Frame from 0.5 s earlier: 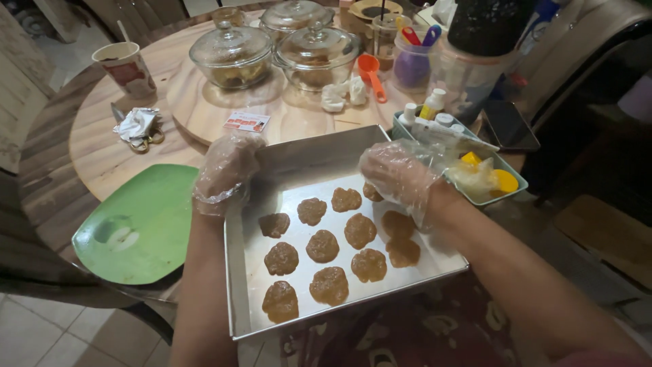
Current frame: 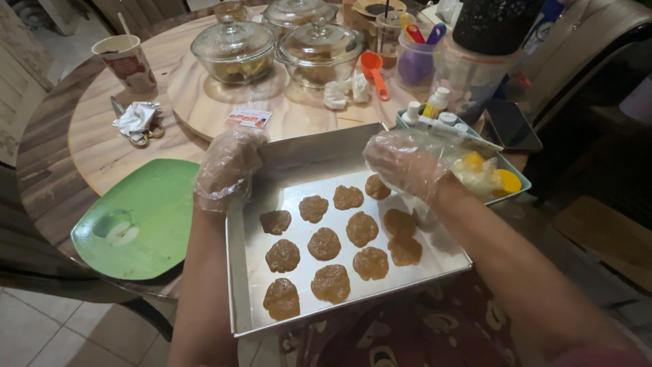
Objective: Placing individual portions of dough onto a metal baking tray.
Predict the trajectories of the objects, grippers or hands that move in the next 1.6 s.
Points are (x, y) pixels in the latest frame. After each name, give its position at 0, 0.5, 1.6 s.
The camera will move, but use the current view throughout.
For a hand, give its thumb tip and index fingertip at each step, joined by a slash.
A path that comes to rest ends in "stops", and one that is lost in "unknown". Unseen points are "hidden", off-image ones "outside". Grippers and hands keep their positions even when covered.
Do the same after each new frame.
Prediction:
left hand: (274, 162)/(261, 162) (238, 129)/(235, 132) (250, 153)/(252, 152)
right hand: (409, 134)/(377, 140) (396, 148)/(380, 149) (391, 192)/(362, 205)

